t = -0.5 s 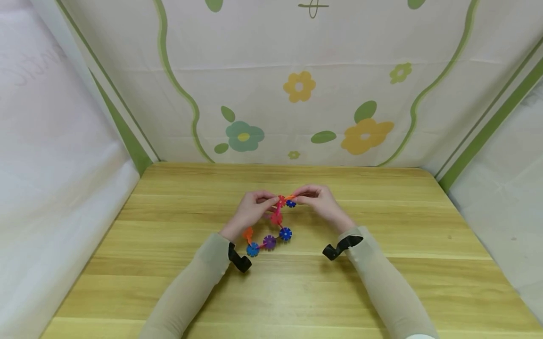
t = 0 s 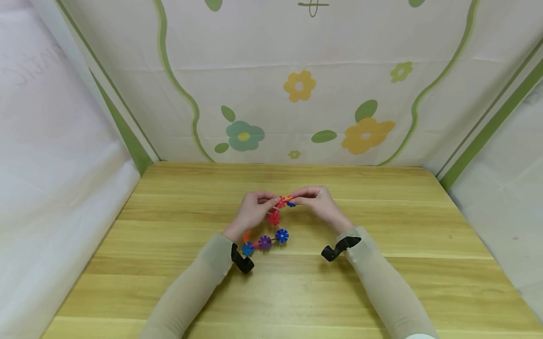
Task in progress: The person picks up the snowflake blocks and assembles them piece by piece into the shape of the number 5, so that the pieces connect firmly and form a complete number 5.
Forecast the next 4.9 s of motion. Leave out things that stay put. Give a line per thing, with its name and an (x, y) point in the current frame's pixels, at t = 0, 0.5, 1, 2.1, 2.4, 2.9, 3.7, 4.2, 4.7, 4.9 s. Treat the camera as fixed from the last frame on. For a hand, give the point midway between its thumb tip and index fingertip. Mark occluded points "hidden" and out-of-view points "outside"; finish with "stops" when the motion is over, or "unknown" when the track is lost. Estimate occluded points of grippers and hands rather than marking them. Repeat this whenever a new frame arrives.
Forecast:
multicolored snowflake block chain: (274, 220) (273, 219) (272, 218) (272, 218) (272, 218) (272, 219) (273, 219) (274, 218) (287, 221) (289, 222)
dark blue snowflake block: (291, 203) (291, 203) (290, 201) (292, 206) (292, 206) (299, 193) (294, 193) (293, 193) (290, 189) (289, 190)
right hand: (290, 199) (294, 194) (291, 198) (292, 208) (292, 207) (301, 191) (295, 191) (294, 190) stops

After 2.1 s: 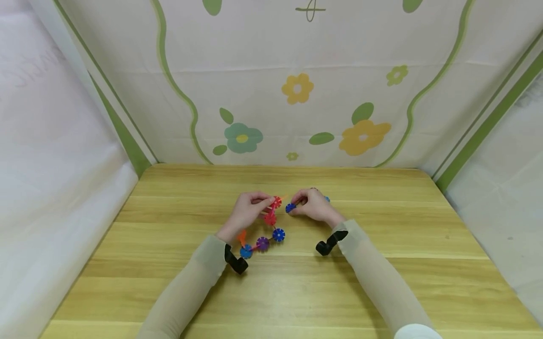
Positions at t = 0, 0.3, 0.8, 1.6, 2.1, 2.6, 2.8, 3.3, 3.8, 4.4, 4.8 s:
multicolored snowflake block chain: (271, 219) (270, 220) (271, 220) (271, 220) (272, 220) (285, 222) (288, 223) (285, 230) (281, 229) stops
red snowflake block: (277, 202) (276, 202) (277, 202) (277, 203) (278, 203) (281, 204) (282, 207) (278, 214) (273, 214) stops
orange snowflake block: hidden hidden hidden (284, 198) (284, 198) (284, 197) (284, 199) (280, 206) (276, 206) stops
dark blue snowflake block: (290, 207) (291, 208) (297, 194) (293, 194) (291, 194) (289, 190) (287, 191) (284, 197) (278, 196) stops
right hand: (290, 209) (291, 208) (299, 192) (293, 192) (292, 192) (290, 188) (289, 189) (287, 193) (296, 189) (300, 201) (301, 198)

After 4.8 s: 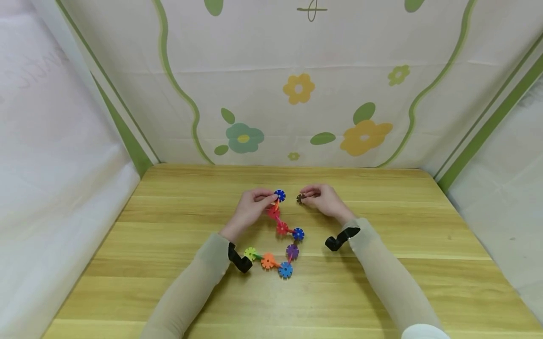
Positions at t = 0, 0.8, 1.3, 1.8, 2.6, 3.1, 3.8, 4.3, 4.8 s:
brown snowflake block: (301, 198) (291, 193) stops
orange snowflake block: hidden hidden hidden hidden hidden (321, 200) (321, 199) (320, 200) (309, 193)
right hand: (302, 198) (295, 192) (294, 193) (292, 194) (292, 194) (319, 188) (323, 198) (321, 199) (309, 189)

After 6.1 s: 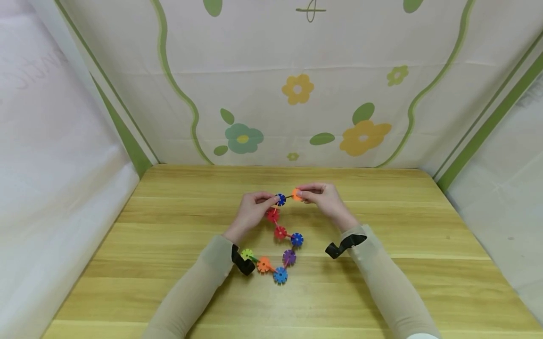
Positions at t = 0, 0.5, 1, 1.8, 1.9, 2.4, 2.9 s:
multicolored snowflake block chain: (280, 233) (279, 234) (279, 233) (286, 231) (290, 230) (298, 234) (296, 238)
red snowflake block: (273, 216) (272, 216) (273, 215) (277, 214) (280, 215) (285, 224) (281, 231)
orange snowflake block: (277, 208) (276, 209) (276, 209) (280, 206) (282, 206) (283, 216) (279, 222)
dark blue snowflake block: (280, 200) (280, 201) (282, 200) (282, 197) (283, 198) (282, 206) (276, 213)
brown snowflake block: (288, 197) (288, 198) (289, 197) (289, 192) (289, 192) (287, 200) (280, 205)
orange snowflake block: (297, 195) (296, 196) (297, 196) (295, 189) (294, 188) (292, 193) (286, 198)

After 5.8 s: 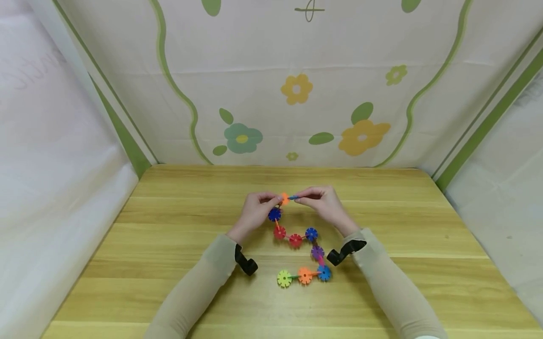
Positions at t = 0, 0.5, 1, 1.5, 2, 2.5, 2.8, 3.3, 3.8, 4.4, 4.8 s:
purple snowflake block: (313, 192) (313, 192) (313, 192) (313, 191) (314, 191) (311, 194) (310, 194) (303, 196) stops
right hand: (295, 199) (294, 200) (310, 185) (314, 189) (315, 192) (312, 193) (312, 193) (306, 195) stops

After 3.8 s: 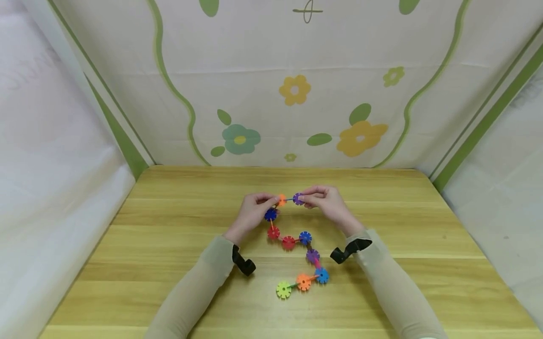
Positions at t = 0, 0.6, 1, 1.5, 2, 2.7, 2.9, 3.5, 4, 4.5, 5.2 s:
multicolored snowflake block chain: (288, 243) (289, 243) (291, 242) (291, 238) (292, 238) (293, 237) (294, 234) (298, 217) (294, 211) (292, 207) (290, 203)
red snowflake block: (273, 233) (273, 232) (276, 232) (278, 225) (279, 225) (281, 226) (282, 224) hidden hidden hidden hidden
orange snowflake block: (272, 224) (274, 223) (276, 222) (278, 217) (279, 216) (280, 217) (282, 215) hidden hidden hidden hidden
dark blue snowflake block: (271, 215) (273, 213) (275, 213) (277, 207) (278, 207) (280, 208) (282, 207) hidden hidden (280, 226) (281, 221)
brown snowflake block: hidden hidden hidden (283, 200) (284, 200) (286, 201) (288, 201) hidden hidden (287, 224) (288, 222)
orange snowflake block: (282, 201) (283, 200) (286, 200) (289, 194) (289, 194) (291, 195) (294, 196) hidden hidden hidden (295, 223)
light blue snowflake block: (289, 200) (291, 199) (293, 199) (296, 193) (297, 194) (300, 195) (303, 197) hidden hidden (302, 219) (303, 222)
purple snowflake block: (299, 199) (299, 198) (301, 198) (305, 193) (306, 194) (308, 195) (310, 199) hidden hidden (310, 213) (312, 221)
left hand: (280, 199) (282, 199) (284, 198) (270, 198) (287, 249) (301, 276) (300, 258) (292, 209) (289, 203) (286, 184) (284, 176)
right hand: (301, 197) (302, 197) (303, 195) (308, 191) (309, 192) (310, 193) (312, 194) (311, 203) (313, 209) (308, 217) (311, 195)

